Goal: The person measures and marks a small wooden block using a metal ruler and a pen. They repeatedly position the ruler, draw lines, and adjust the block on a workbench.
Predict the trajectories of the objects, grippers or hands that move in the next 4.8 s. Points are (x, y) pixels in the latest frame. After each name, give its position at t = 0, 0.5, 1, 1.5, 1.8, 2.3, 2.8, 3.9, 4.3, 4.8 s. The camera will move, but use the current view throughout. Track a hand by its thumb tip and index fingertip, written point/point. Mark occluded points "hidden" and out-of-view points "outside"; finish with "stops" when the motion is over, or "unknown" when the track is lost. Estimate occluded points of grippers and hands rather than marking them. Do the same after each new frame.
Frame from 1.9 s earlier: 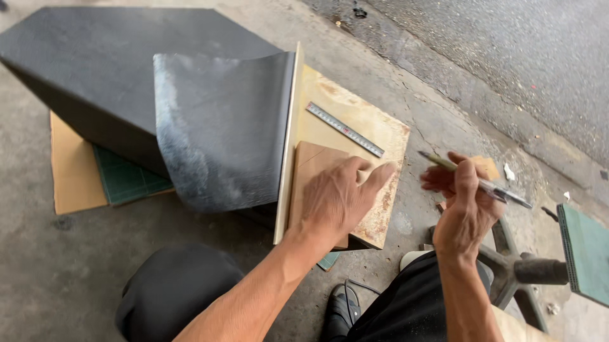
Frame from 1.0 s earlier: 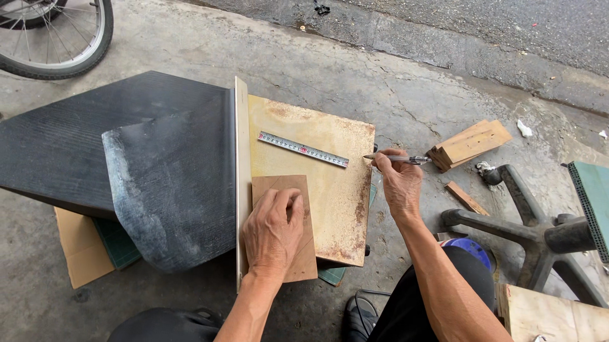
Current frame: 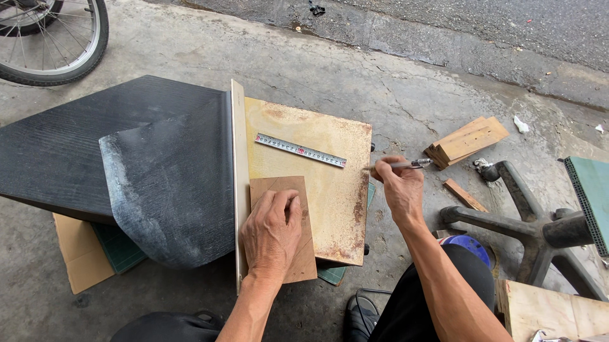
silver ballpoint pen: (398, 165) (396, 158) (395, 151) (434, 181) (483, 188) (463, 188) (411, 171) (374, 151) (382, 157) (393, 152)
short metal ruler: (301, 150) (301, 150) (301, 150) (301, 150) (301, 150) (301, 150) (329, 159) (351, 153) (352, 160) (362, 158)
left hand: (295, 199)/(295, 199) (296, 200)/(296, 200) (295, 201)/(295, 199) (304, 207)/(304, 200) (384, 225)/(360, 194) (305, 156)/(315, 147) (309, 157)/(314, 158) (305, 205)/(300, 175) (308, 207)/(306, 179) (302, 192)/(306, 179)
right hand: (375, 161)/(375, 161) (376, 154)/(373, 154) (376, 151)/(373, 151) (415, 173)/(409, 171) (464, 178)/(456, 179) (445, 177)/(438, 185) (403, 171)/(396, 165) (368, 164)/(368, 168) (373, 169)/(372, 171) (386, 167)/(386, 166)

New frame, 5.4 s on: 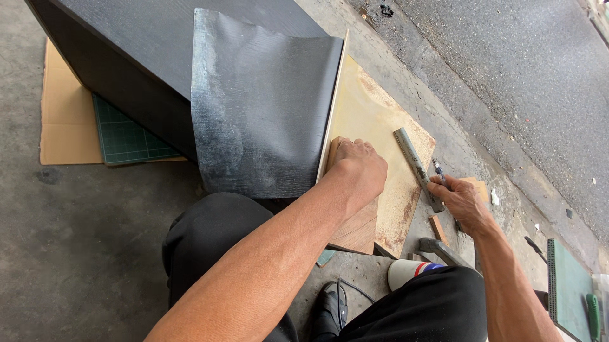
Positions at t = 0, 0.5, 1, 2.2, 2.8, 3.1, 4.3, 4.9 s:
left hand: (370, 172)/(368, 166) (370, 171)/(367, 167) (372, 172)/(368, 164) (370, 171)/(371, 155) (375, 185)/(378, 159) (371, 192)/(378, 158) (374, 196)/(379, 158) (376, 195)/(378, 157)

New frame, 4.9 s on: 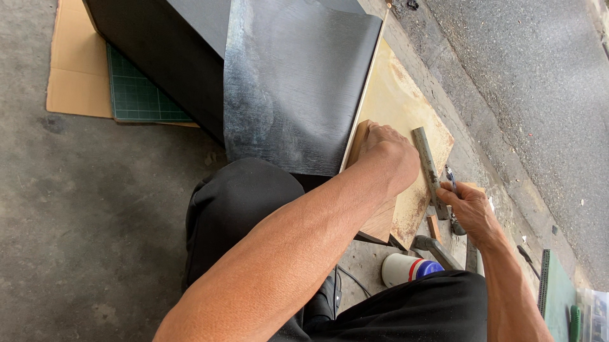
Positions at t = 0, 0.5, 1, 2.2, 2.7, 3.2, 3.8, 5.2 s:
silver ballpoint pen: (452, 181) (449, 186) (536, 207) (461, 189) (466, 197) (462, 213) (460, 200) (447, 183)
short metal ruler: (431, 174) (432, 176) (430, 151) (429, 134) (428, 135) (430, 137) (439, 175) (430, 167)
left hand: (393, 187)/(398, 150) (401, 152)/(392, 167) (394, 144)/(399, 150) (406, 139)/(393, 141) (407, 141)/(395, 143) (408, 138)/(397, 142) (431, 162)/(437, 156) (393, 168)/(412, 134)
right hand: (439, 191)/(435, 192) (437, 195)/(432, 195) (538, 191)/(505, 189) (447, 174)/(450, 174) (451, 181)/(453, 182) (446, 198)/(447, 198) (449, 199)/(448, 191) (435, 191)/(435, 190)

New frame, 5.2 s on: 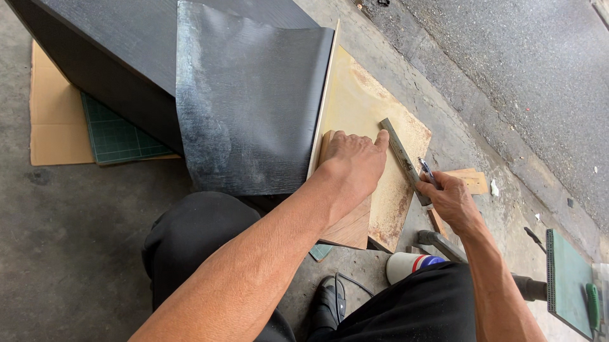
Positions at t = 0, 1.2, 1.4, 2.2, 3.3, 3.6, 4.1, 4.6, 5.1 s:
silver ballpoint pen: (428, 174) (429, 170) (428, 170) (436, 174) (448, 193) (447, 200) (450, 199) (446, 199) (442, 207)
short metal ruler: (405, 161) (403, 160) (402, 160) (410, 166) (404, 128) (405, 132) (404, 135) (407, 137) (411, 148)
left hand: (363, 169)/(378, 132) (376, 161)/(380, 131) (376, 161)/(380, 139) (388, 159)/(401, 148) (371, 139)/(368, 137) (374, 141)/(367, 140) (378, 144)/(368, 143) (379, 145)/(369, 145) (383, 151)/(376, 151)
right hand: (417, 184)/(418, 182) (419, 182)/(418, 181) (418, 181)/(416, 179) (424, 184)/(420, 185) (431, 184)/(437, 184) (427, 190)/(433, 191) (431, 187)/(434, 187) (428, 186)/(431, 184) (427, 195)/(429, 191)

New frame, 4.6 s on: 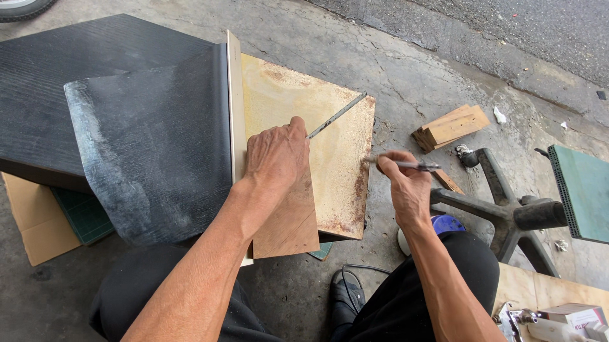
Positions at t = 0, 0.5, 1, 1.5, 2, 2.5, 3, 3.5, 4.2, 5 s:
silver ballpoint pen: (402, 164) (401, 173) (394, 167) (385, 158) (387, 160) (389, 161) stops
short metal ruler: (330, 121) (337, 131) (355, 167) (359, 159) (362, 163) (363, 164) (365, 161) (361, 160) (364, 167) (368, 167)
left hand: (305, 140)/(297, 143) (311, 144)/(305, 147) (323, 157)/(327, 159) (322, 140)/(331, 102) (311, 140)/(321, 86) (314, 135)/(318, 85) (314, 135)/(326, 92) (275, 67)/(271, 39) (330, 133)/(348, 125) (339, 153)/(350, 144)
right hand: (381, 158)/(384, 154) (382, 167)/(384, 162) (378, 165)/(381, 152) (371, 172)/(372, 173) (373, 176)/(374, 176) (372, 177)/(374, 177) (379, 175)/(380, 178) (378, 175)/(379, 177) (381, 177)/(382, 180) (378, 177)/(380, 183)

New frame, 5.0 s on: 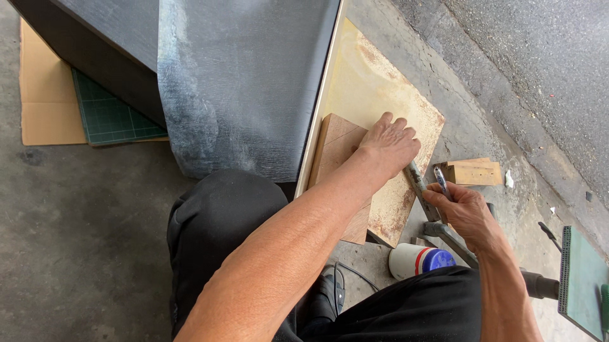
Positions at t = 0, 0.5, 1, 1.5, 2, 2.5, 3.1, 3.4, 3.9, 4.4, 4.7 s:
silver ballpoint pen: (442, 184) (515, 210) (446, 185) (453, 189) (450, 205) (447, 211) (486, 196) (445, 201) (437, 173) (443, 175) (444, 178)
short metal ruler: (417, 179) (438, 105) (411, 112) (412, 113) (411, 118) (414, 124) (416, 166) (416, 181) (412, 170) (420, 178) (422, 182)
left hand: (393, 154)/(406, 149) (393, 105)/(394, 111) (370, 125)/(371, 124) (372, 127)/(370, 124) (373, 129)/(370, 125) (375, 134)/(371, 131) (391, 148)/(389, 151) (403, 156)/(401, 156) (410, 129)/(435, 82) (413, 128)/(448, 89) (428, 129)/(451, 90)
right hand: (425, 192)/(424, 197) (543, 194)/(489, 190) (430, 173)/(435, 170) (435, 177)/(437, 173) (433, 190)/(432, 186) (427, 197)/(427, 193) (475, 190)/(468, 179) (429, 201)/(428, 200) (423, 182)/(423, 184) (427, 181)/(430, 183) (430, 187)/(428, 193)

